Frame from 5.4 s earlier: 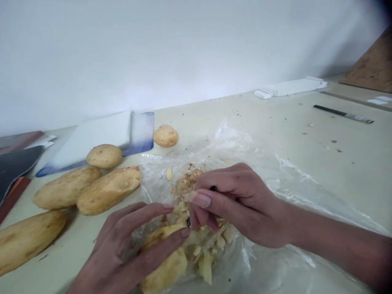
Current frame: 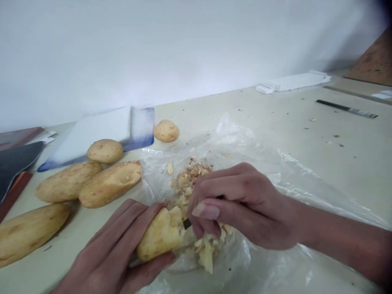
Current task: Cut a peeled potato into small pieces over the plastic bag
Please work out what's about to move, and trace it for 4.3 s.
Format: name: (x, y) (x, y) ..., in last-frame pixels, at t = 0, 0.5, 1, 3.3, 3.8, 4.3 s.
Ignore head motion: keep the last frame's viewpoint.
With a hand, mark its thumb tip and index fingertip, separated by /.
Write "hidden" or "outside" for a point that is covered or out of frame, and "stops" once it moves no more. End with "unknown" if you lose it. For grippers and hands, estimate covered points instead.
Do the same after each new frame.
thin dark knife blade: (187, 223) hidden hidden (182, 233) hidden hidden
right hand: (194, 218)/(209, 246) (194, 242)/(183, 257) (189, 228)/(189, 228) (194, 236)/(183, 252) (185, 261)/(179, 271) (187, 260)/(184, 267)

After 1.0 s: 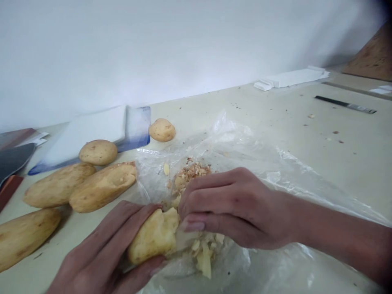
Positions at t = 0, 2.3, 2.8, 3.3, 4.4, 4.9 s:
peeled potato: (154, 236) hidden hidden (161, 239) (162, 235) (157, 228)
thin dark knife blade: hidden (176, 240) hidden hidden (178, 244) (169, 226)
right hand: (184, 235)/(185, 233) (189, 244)/(178, 261) (180, 270)/(174, 281) (182, 270)/(179, 276) (179, 293)/(187, 293) (194, 243)/(195, 252)

